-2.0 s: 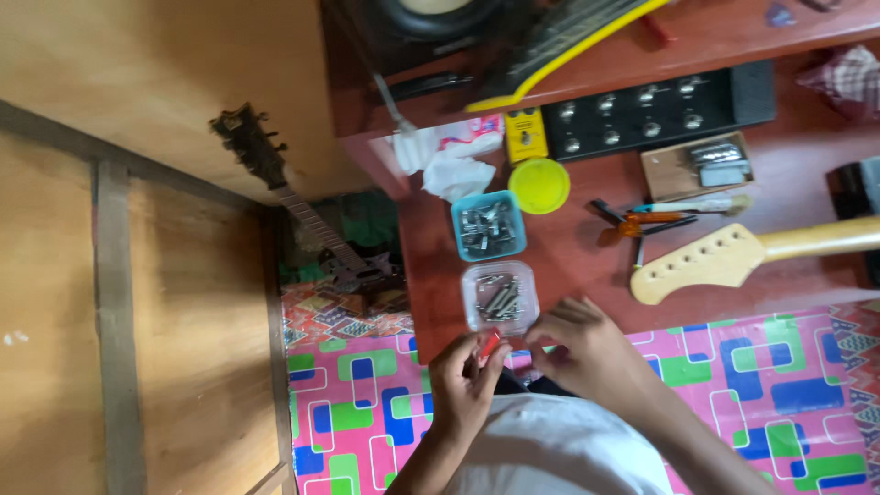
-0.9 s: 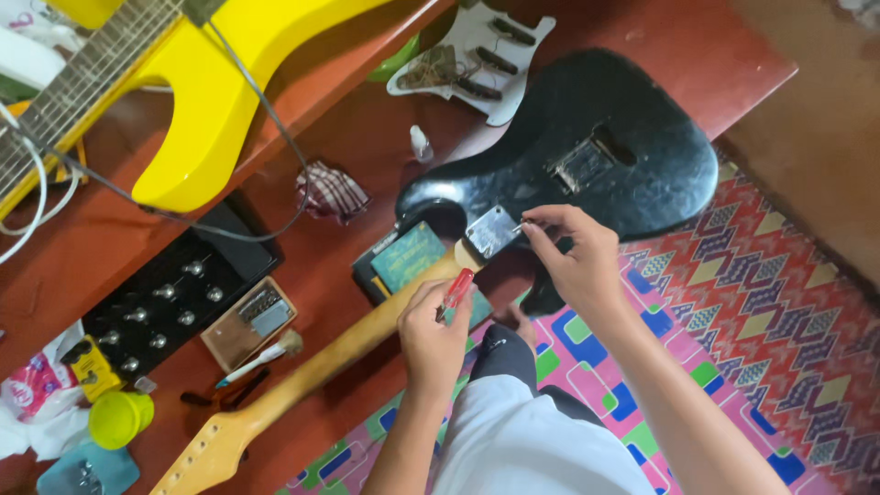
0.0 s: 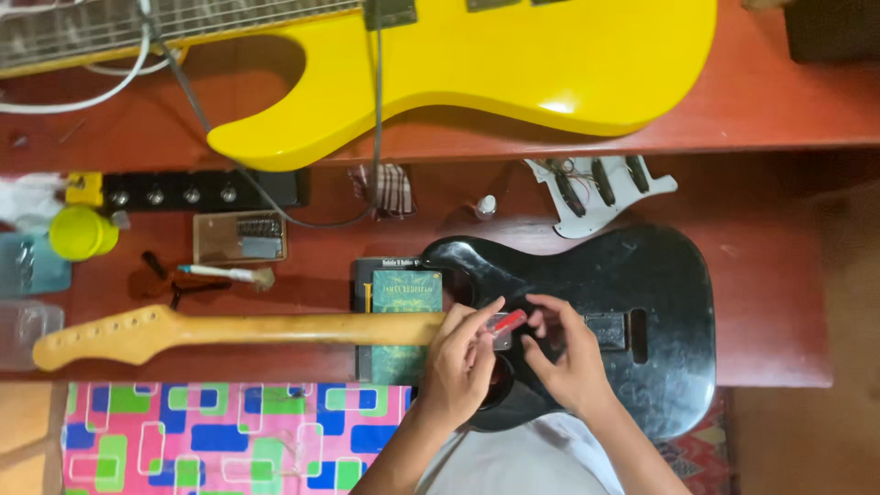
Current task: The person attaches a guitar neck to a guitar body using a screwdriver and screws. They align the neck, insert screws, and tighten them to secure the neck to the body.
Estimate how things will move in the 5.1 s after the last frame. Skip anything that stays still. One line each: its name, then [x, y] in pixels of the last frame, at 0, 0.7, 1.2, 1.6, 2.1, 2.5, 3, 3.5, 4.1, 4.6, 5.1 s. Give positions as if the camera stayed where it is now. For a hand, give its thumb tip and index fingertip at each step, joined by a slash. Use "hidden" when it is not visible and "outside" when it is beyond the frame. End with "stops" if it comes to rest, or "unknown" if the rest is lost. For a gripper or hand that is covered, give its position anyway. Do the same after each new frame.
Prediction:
red-handled screwdriver: [500, 326] [579, 320] [578, 326] [569, 328] [566, 318] [559, 311] [563, 318] [568, 315] [555, 331] [551, 323] hidden
left hand: [486, 335]/[504, 302] [517, 320]/[520, 311] [512, 321]/[517, 313] [509, 323]/[519, 311] [508, 321]/[520, 308] [584, 327]/[585, 289] [590, 327]/[583, 305] [582, 339]/[582, 320] [554, 330]/[558, 304] [554, 335]/[562, 311] [555, 328]/[557, 314]
right hand: [523, 342]/[528, 302] [587, 322]/[579, 324] [583, 327]/[577, 323] [551, 331]/[562, 314] [544, 324]/[569, 328] [543, 312]/[564, 323] [558, 318]/[569, 324] [565, 344]/[579, 301] [569, 345]/[569, 318] [559, 333]/[569, 324] [544, 317]/[583, 315]

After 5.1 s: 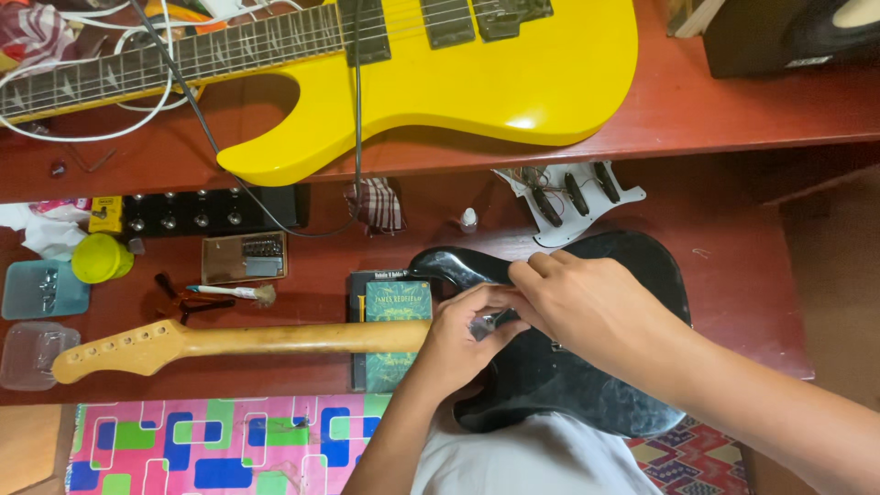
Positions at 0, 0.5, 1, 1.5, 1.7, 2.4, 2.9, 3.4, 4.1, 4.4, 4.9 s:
left hand: [519, 314]/[521, 303] [523, 314]/[507, 296] [511, 315]/[520, 316] [504, 313]/[506, 302] [508, 317]/[506, 306] [505, 306]/[510, 302] [505, 311]/[510, 313] [507, 312]/[515, 308] [499, 319]/[510, 320] [507, 308]/[509, 302] [517, 320]/[519, 321]
right hand: [506, 303]/[540, 300] [524, 306]/[535, 303] [514, 314]/[518, 300] [509, 315]/[510, 304] [512, 305]/[520, 293] [518, 305]/[516, 294] [510, 320]/[512, 300] [527, 317]/[524, 303] [525, 316]/[525, 304] [532, 296]/[536, 290] [516, 327]/[520, 302]

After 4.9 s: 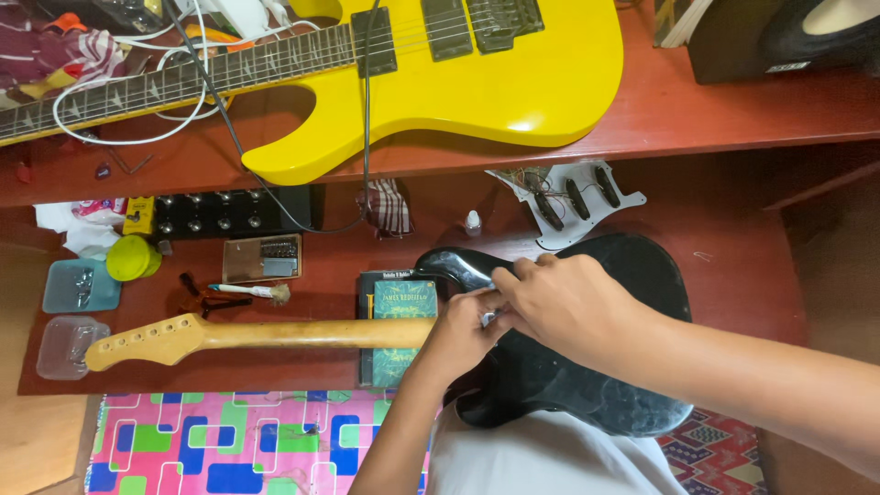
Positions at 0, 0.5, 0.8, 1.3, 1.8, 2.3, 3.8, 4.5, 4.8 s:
red-handled screwdriver: hidden hidden hidden hidden hidden hidden [449, 318] [393, 339] [394, 343]
left hand: [515, 314]/[517, 315] [508, 301]/[506, 302] [507, 298]/[513, 299] [501, 309]/[510, 307] [498, 309]/[508, 303] [504, 316]/[512, 312] [458, 324]/[468, 298] [415, 352]/[413, 319] [416, 357]/[413, 323]
right hand: [514, 320]/[518, 296] [528, 295]/[512, 286] [534, 290]/[527, 281] [506, 309]/[519, 292] [516, 312]/[520, 300] [511, 321]/[522, 306] [585, 275]/[595, 256] [647, 323]/[697, 317] [642, 333]/[692, 322]

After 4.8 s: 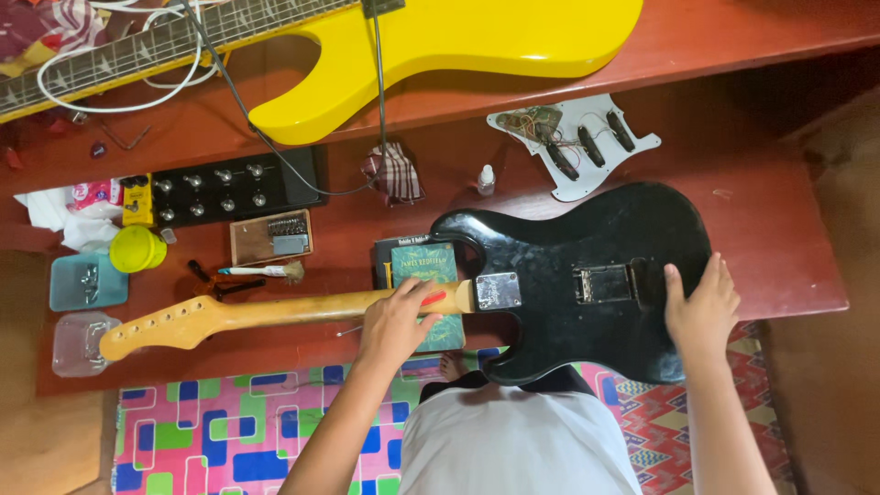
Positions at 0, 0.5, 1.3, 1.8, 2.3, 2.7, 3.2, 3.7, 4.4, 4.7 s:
red-handled screwdriver: [417, 304] [403, 298] [369, 312] [366, 312] [402, 294] [432, 279] [420, 277] [420, 268] [366, 311] [360, 315]
left hand: [440, 315]/[434, 282] [397, 317]/[419, 276] [376, 313]/[388, 279] [375, 316]/[387, 282] [432, 304]/[423, 277] [445, 273]/[434, 271] [431, 270]/[423, 272] [433, 264]/[421, 268] [373, 323]/[364, 303] [374, 315]/[358, 310]
right hand: [668, 270]/[717, 255] [569, 365]/[552, 311] [510, 365]/[494, 349] [507, 367]/[494, 352] [491, 390]/[480, 350] [563, 342]/[559, 302] [582, 284]/[579, 268] [582, 295]/[579, 280] [524, 358]/[504, 346] [515, 388]/[515, 361]

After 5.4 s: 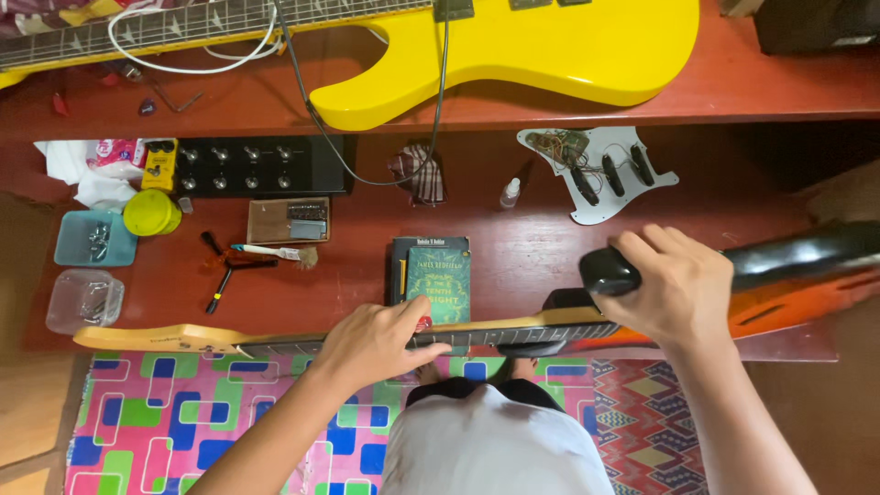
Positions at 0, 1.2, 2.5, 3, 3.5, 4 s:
black and sunburst electric guitar with wooden neck: [584, 320] [545, 302] stops
red-handled screwdriver: [419, 323] [397, 282] hidden hidden hidden hidden
white pickguard with pickups and wires: [601, 170] [601, 170] [593, 191] [592, 177] [628, 216] [604, 271]
left hand: [443, 350]/[415, 320] [423, 321]/[397, 288] [383, 228]/[372, 240] [384, 229]/[375, 241] [386, 230]/[379, 231] [420, 246]/[407, 229]
right hand: [609, 270]/[623, 256] [537, 248]/[537, 232] [635, 158]/[635, 171] [636, 138]/[641, 143] [682, 209]/[669, 203] [662, 250]/[648, 249]

